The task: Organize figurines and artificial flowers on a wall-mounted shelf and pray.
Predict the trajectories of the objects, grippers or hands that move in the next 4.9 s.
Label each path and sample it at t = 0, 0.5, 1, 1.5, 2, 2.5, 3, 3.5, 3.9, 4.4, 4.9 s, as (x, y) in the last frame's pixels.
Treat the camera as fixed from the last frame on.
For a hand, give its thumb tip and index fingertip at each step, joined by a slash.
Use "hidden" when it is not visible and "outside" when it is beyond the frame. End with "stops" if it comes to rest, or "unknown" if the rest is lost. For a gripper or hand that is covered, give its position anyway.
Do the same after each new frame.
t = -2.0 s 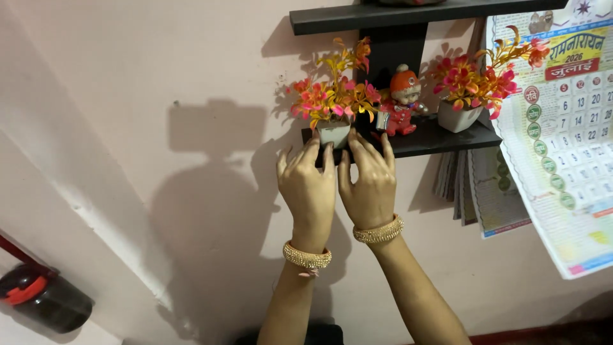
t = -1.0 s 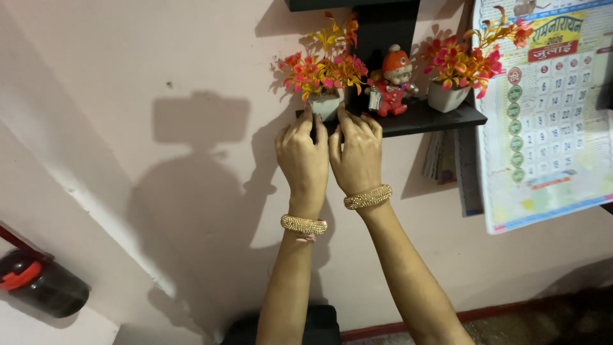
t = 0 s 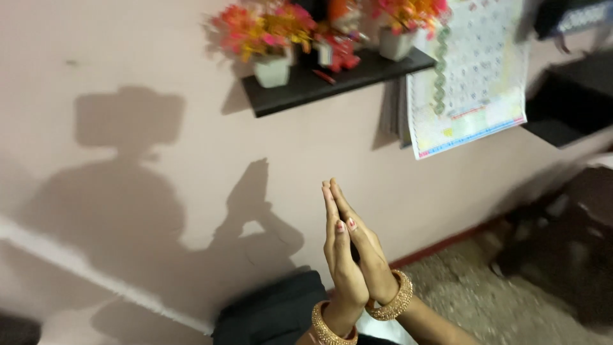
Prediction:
left hand: (343, 225)/(331, 192) (480, 277)/(478, 239) outside unknown
right hand: (353, 220)/(336, 187) (483, 278)/(482, 239) outside unknown

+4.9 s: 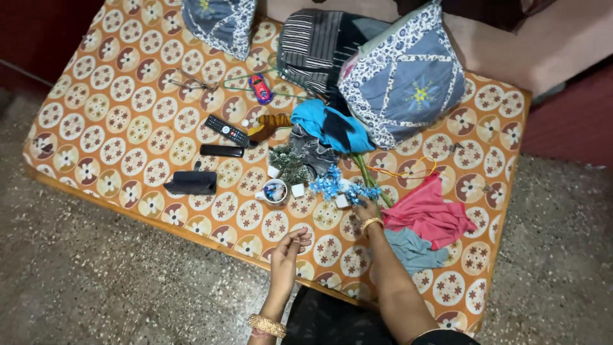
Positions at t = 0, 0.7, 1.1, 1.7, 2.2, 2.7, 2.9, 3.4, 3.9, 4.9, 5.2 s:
blue artificial flowers in white pot: (355, 196) (352, 196) (347, 194) (313, 208) (273, 242) (258, 255) (259, 260) (254, 257) (246, 267) (242, 261) (233, 278)
left hand: (297, 240)/(305, 231) (301, 250)/(309, 241) (301, 254)/(306, 245) (315, 248)/(299, 229) (287, 242)/(268, 221) (280, 244)/(256, 220) (284, 247)/(268, 237) (271, 242)/(270, 236) (278, 247)/(261, 239) (272, 241)/(261, 233) (263, 258)/(251, 238)
right hand: (354, 205)/(357, 194) (350, 201)/(361, 188) (352, 198)/(354, 197) (340, 203)/(336, 195) (323, 228)/(312, 217) outside (328, 188)/(343, 130) (317, 175)/(332, 127) (321, 192)/(305, 146) (306, 245)/(273, 197) outside

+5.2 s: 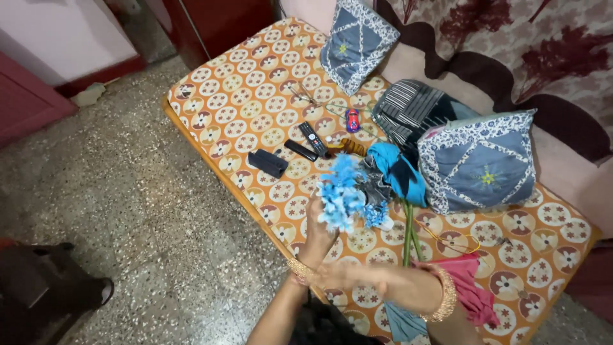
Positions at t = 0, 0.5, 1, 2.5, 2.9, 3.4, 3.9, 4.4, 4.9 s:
blue artificial flowers in white pot: (341, 197) (338, 194) (313, 191) outside outside outside hidden hidden hidden
left hand: (342, 213)/(342, 195) (341, 205)/(340, 192) (317, 205)/(308, 190) outside outside outside unknown
right hand: (383, 286)/(326, 271) (364, 194)/(396, 152) (382, 162)/(408, 127) outside outside outside outside unknown

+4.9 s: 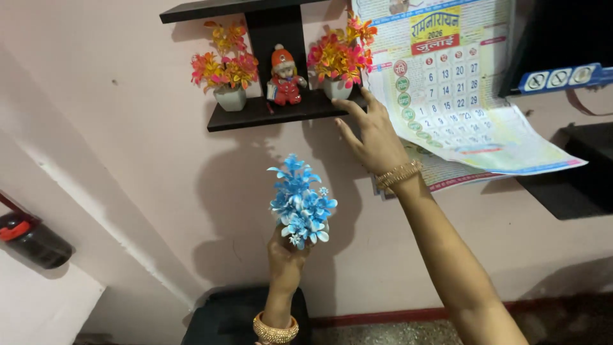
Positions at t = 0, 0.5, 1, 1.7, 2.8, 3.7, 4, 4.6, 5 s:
blue artificial flowers in white pot: (301, 207) (297, 191) (284, 151) outside outside outside outside hidden hidden
left hand: (312, 236)/(304, 216) (308, 222)/(301, 203) (300, 181)/(289, 152) (327, 1)/outside outside outside (301, 84)/(303, 40) (315, 223)/(326, 189) (357, 259)/(371, 233)
right hand: (337, 124)/(337, 101) (325, 102)/(328, 82) (306, 203)/(314, 153) (332, 6)/outside outside outside (329, 75)/(335, 33) (327, 219)/(334, 184) (368, 263)/(382, 235)

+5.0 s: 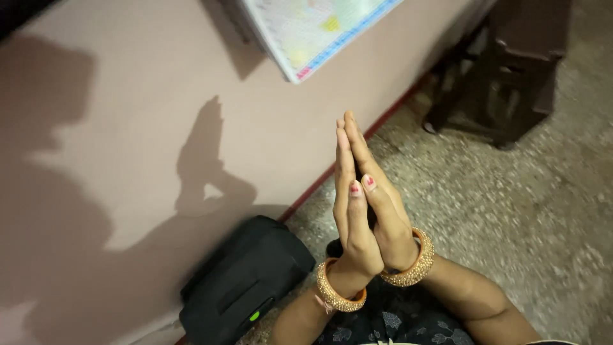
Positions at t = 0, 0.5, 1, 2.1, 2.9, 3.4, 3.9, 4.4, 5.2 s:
left hand: (354, 185)/(340, 134) (532, 164)/(531, 120) outside outside outside outside outside outside outside
right hand: (370, 180)/(354, 126) (549, 163)/(542, 117) outside outside outside outside outside outside outside

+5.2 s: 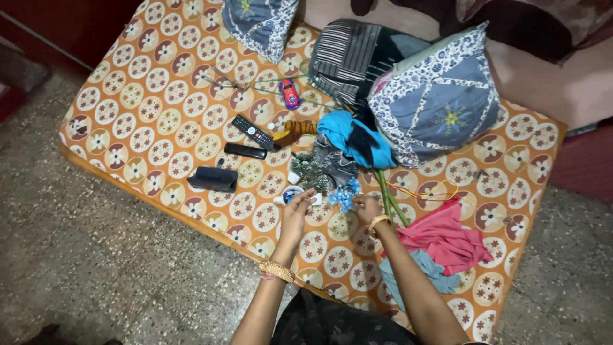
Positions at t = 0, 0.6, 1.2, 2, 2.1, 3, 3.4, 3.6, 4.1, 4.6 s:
blue artificial flowers in white pot: (345, 196) (350, 194) (328, 194) (311, 195) (308, 192) (299, 193) (294, 195) (287, 188) (288, 186) (280, 201)
left hand: (307, 201)/(314, 190) (317, 219)/(327, 206) (315, 225)/(304, 194) (316, 214)/(294, 185) (311, 211)/(294, 184) (300, 213)/(281, 189) (299, 212)/(276, 185) (296, 206)/(281, 188) (298, 208)/(283, 192) (294, 223)/(285, 188)
right hand: (353, 207)/(351, 201) (337, 213)/(334, 197) (348, 218)/(343, 195) (402, 263)/(476, 271) (330, 230)/(318, 202) (365, 195)/(403, 163) (335, 227)/(338, 190) (369, 194)/(408, 149) (407, 149)/(436, 109) (305, 317)/(272, 289)

